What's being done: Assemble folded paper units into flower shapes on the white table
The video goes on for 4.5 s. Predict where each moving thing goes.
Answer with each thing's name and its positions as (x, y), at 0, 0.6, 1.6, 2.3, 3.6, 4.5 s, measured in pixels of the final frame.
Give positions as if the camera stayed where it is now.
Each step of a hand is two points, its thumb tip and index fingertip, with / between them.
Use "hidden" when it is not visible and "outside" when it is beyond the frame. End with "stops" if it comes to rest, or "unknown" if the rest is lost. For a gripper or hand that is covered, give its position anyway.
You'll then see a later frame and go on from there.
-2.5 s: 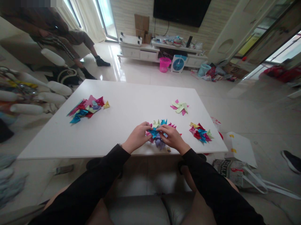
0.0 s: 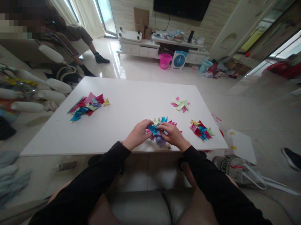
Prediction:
blue folded paper unit: (154, 130) (154, 129) (154, 129) (154, 130) (154, 130) (192, 130)
right hand: (160, 131)/(155, 131) (160, 131)/(156, 131) (160, 131)/(156, 131) (160, 131)/(156, 131) (160, 132)/(156, 132) (195, 133)/(195, 133)

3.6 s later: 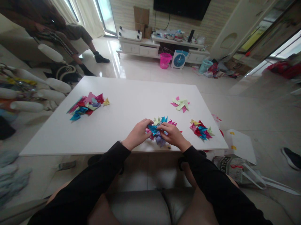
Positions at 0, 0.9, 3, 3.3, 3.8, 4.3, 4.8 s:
blue folded paper unit: (154, 129) (192, 130) hidden hidden hidden (193, 129) (193, 129)
blue folded paper unit: (75, 116) (75, 116) (61, 112) (108, 99) (163, 119) (161, 120) (160, 123)
left hand: (151, 132)/(155, 126) (148, 130)/(153, 121) (71, 115)/(66, 113) (110, 106)/(109, 100) (157, 119)/(159, 119) (157, 121)/(159, 119) (157, 123)/(160, 122)
right hand: (160, 131)/(156, 132) (195, 133)/(195, 133) (180, 123)/(180, 123) (179, 121)/(178, 120) (178, 119)/(174, 116) (169, 127)/(165, 122) (165, 127)/(162, 125)

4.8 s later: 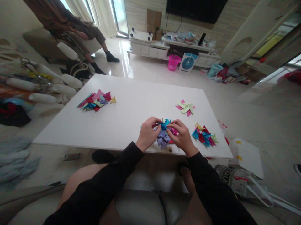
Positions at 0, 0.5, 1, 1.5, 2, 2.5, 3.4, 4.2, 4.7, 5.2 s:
blue folded paper unit: (164, 126) (164, 127) (167, 124) (167, 123) (167, 125) (165, 125) (161, 125) (212, 131) hidden hidden
left hand: (161, 125)/(163, 124) (162, 128)/(167, 127) (163, 124)/(163, 122) (167, 126)/(167, 124) (168, 130)/(166, 126) (165, 128)/(164, 126) (159, 125)/(157, 121) (158, 125)/(158, 122) (154, 127)/(156, 125) (135, 113)/(138, 110)
right hand: (168, 130)/(165, 127) (166, 131)/(164, 129) (169, 126)/(168, 127) (166, 127)/(167, 128) (167, 128)/(167, 130) (165, 128)/(165, 129) (162, 134)/(159, 133) (215, 133)/(215, 132) (205, 124)/(204, 123) (125, 113)/(122, 108)

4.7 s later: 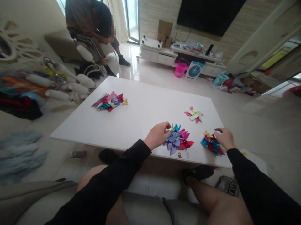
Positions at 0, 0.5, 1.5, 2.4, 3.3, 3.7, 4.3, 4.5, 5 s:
yellow folded paper unit: (125, 103) (125, 103) hidden (178, 125) (176, 126) stops
left hand: (169, 131)/(171, 130) (154, 116)/(157, 114) (158, 119)/(160, 118) (174, 120)/(174, 123) (176, 124)/(175, 123) stops
right hand: (214, 132)/(214, 131) (137, 115)/(134, 110) unknown

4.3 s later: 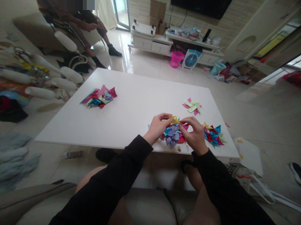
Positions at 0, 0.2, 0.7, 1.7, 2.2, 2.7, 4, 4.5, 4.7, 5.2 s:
yellow folded paper unit: (175, 121) (174, 120) (175, 121) (211, 129) stops
blue folded paper unit: (95, 102) (95, 102) (95, 102) (95, 102) (95, 102) (95, 102) hidden (178, 116) (175, 117) (172, 122)
left hand: (175, 119)/(173, 117) (175, 119)/(173, 117) (175, 120)/(173, 117) (173, 122)/(173, 117) (168, 121)/(171, 119) (154, 111)/(155, 110) (143, 105)/(145, 103) (161, 114)/(163, 110) (167, 117)/(168, 112) (173, 122)/(174, 117)
right hand: (180, 124)/(179, 123) (180, 124)/(179, 123) (180, 125)/(178, 125) (215, 129)/(215, 127) (192, 120)/(191, 118) (116, 118)/(112, 112) (151, 118)/(148, 118) (180, 123)/(182, 121) (181, 121)/(181, 120) (179, 127)/(177, 125)

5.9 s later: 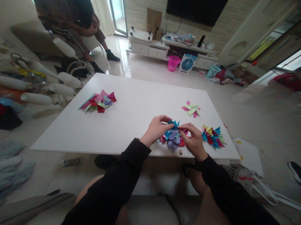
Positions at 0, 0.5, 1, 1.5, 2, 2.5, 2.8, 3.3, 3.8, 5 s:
blue folded paper unit: (174, 126) (175, 125) (216, 131) stops
left hand: (174, 125)/(174, 122) (169, 121)/(170, 119) (169, 122)/(170, 121) (170, 123)/(171, 121) (169, 122)/(170, 120) (154, 115)/(158, 115) (151, 111)/(153, 112) (142, 107)/(145, 107) (144, 109)/(147, 109) (152, 113)/(154, 113)
right hand: (180, 130)/(177, 129) (184, 129)/(181, 128) (221, 133)/(220, 133) (220, 133)/(219, 131) (185, 127)/(183, 117) (161, 132)/(153, 121) (132, 131)/(123, 123) (107, 118)/(100, 112) (106, 120)/(102, 118) unknown

